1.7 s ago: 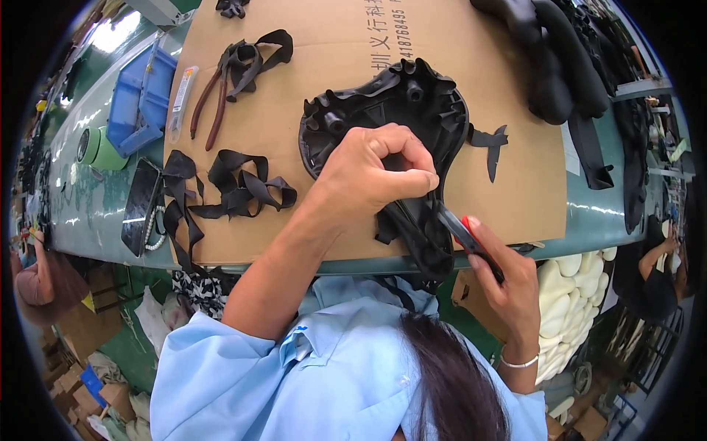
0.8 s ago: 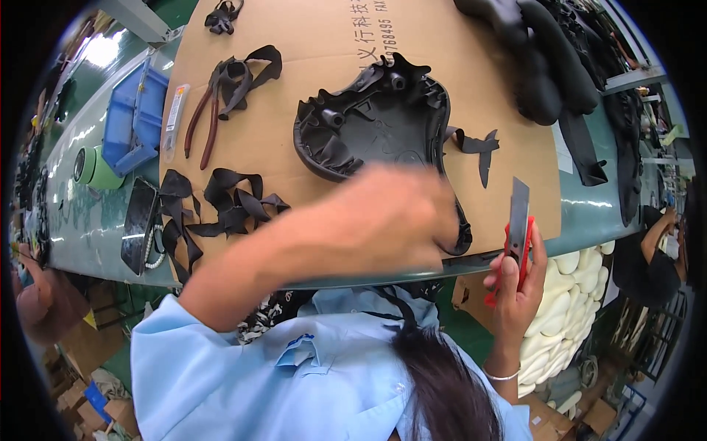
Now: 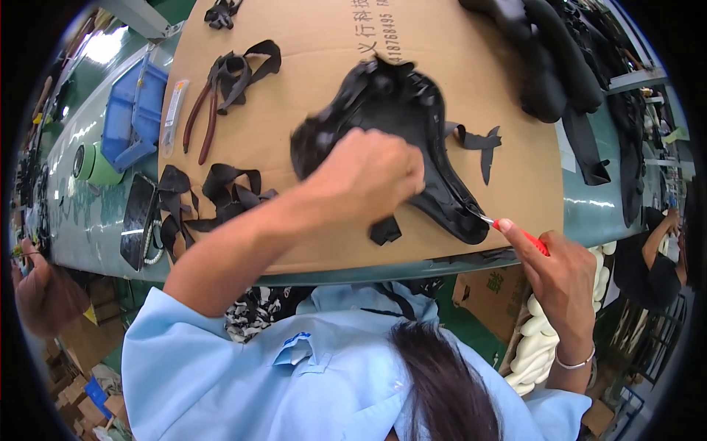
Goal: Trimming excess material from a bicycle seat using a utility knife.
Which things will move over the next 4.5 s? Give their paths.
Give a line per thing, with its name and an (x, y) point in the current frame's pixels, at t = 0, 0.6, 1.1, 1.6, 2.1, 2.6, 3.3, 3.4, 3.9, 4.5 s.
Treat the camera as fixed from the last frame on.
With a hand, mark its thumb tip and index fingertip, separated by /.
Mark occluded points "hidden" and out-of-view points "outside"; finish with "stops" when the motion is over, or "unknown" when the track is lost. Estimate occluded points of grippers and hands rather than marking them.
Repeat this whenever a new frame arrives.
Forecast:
red utility knife: (521, 236) (445, 259) (471, 231) (465, 136) (430, 179) (442, 233) (454, 181) (450, 188) (454, 149) (447, 192)
black bicycle seat: (387, 143) (396, 166) (384, 164) (316, 182) (321, 180) (325, 175) (348, 127) (354, 124) (331, 144) (343, 151)
long black strip of cover material: hidden hidden hidden hidden hidden (360, 176) (404, 85) (400, 71) (401, 97) (402, 121)
left hand: (413, 185)/(405, 180) (445, 175)/(433, 169) (414, 94)/(399, 86) (388, 176)/(361, 147) (383, 184)/(376, 182) (343, 166)/(358, 177) (390, 53)/(380, 70) (376, 35)/(365, 57) (422, 99)/(398, 95) (389, 124)/(388, 107)
right hand: (527, 253)/(510, 218) (447, 263)/(451, 218) (450, 237)/(451, 214) (447, 156)/(454, 140) (467, 206)/(434, 154) (455, 264)/(449, 217) (450, 214)/(458, 166) (445, 223)/(461, 177) (454, 170)/(451, 126) (459, 219)/(451, 168)

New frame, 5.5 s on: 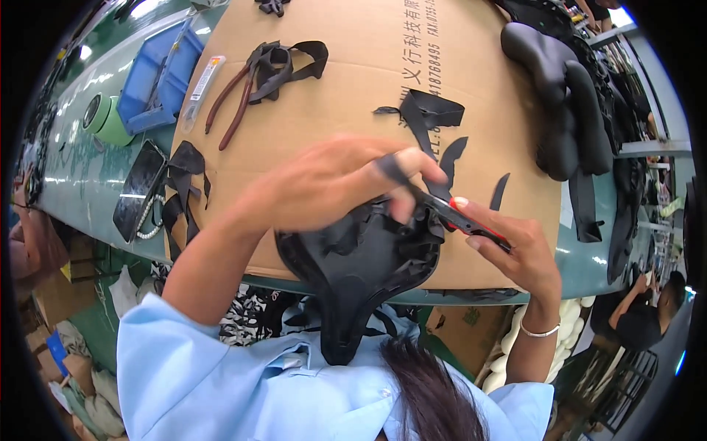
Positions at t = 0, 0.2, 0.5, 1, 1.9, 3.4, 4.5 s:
red utility knife: (464, 222) (451, 240) (451, 272) (424, 310) (463, 290) (502, 230) (451, 275)
black bicycle seat: (353, 256) (342, 249) (368, 252) (364, 256) (354, 251) hidden hidden
long black strip of cover material: (392, 171) (383, 146) (305, 102) (226, 133) (313, 100) stops
left hand: (414, 146)/(399, 182) (413, 54)/(407, 109) (220, 7)/(230, 49) (128, 134)/(153, 128) (295, 119)/(278, 117) (438, 291)/(460, 269) (414, 238)/(401, 237)
right hand: (474, 244)/(464, 203) (458, 266)/(450, 221) (456, 308)/(467, 263) (413, 332)/(441, 292) (427, 303)/(459, 268) (479, 244)/(485, 230) (456, 294)/(464, 257)

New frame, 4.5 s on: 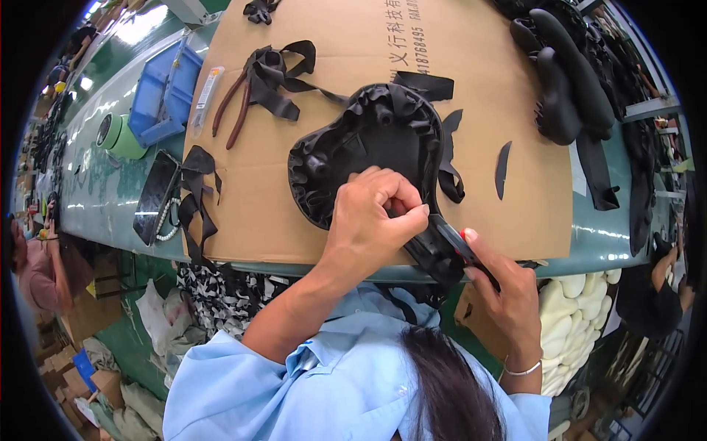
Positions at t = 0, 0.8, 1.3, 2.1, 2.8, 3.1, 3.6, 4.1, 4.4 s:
red utility knife: (464, 250) (440, 275) (495, 269) (443, 266) (463, 187) (467, 142) (450, 207) (482, 227) (458, 238)
black bicycle seat with green sticker: (378, 174) (385, 180) (386, 176) (404, 169) (390, 171) (350, 178) stops
left hand: (421, 213)/(408, 213) (397, 224)/(392, 216) (414, 218)/(406, 211) (453, 191)/(442, 185) (382, 99)/(381, 92) (398, 172)/(372, 177) (411, 189)/(396, 205) (400, 200)/(390, 219) (376, 171)/(382, 190)
right hand: (471, 270)/(474, 229) (450, 300)/(450, 270) (500, 297)/(503, 258) (441, 271)/(451, 232) (446, 198)/(453, 181) (454, 161)/(462, 145) (470, 240)/(462, 194) (479, 250)/(482, 200) (474, 272)/(466, 222)

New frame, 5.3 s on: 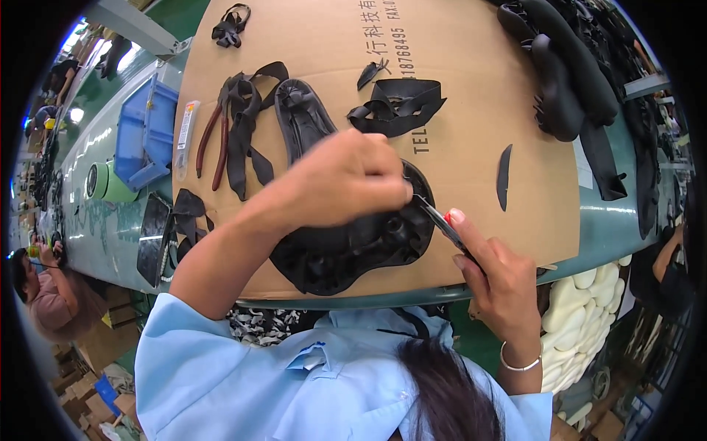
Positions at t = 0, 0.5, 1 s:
red utility knife: (447, 229) (461, 213) (449, 235)
black bicycle seat with green sticker: (340, 204) (336, 205) (381, 220)
black strip of cover material: (411, 196) (418, 176) (490, 128)
left hand: (395, 192)/(366, 195) (402, 169)/(383, 173) (459, 68)/(490, 105)
right hand: (460, 263)/(456, 216) (470, 238)/(470, 188) (440, 268)/(465, 218)

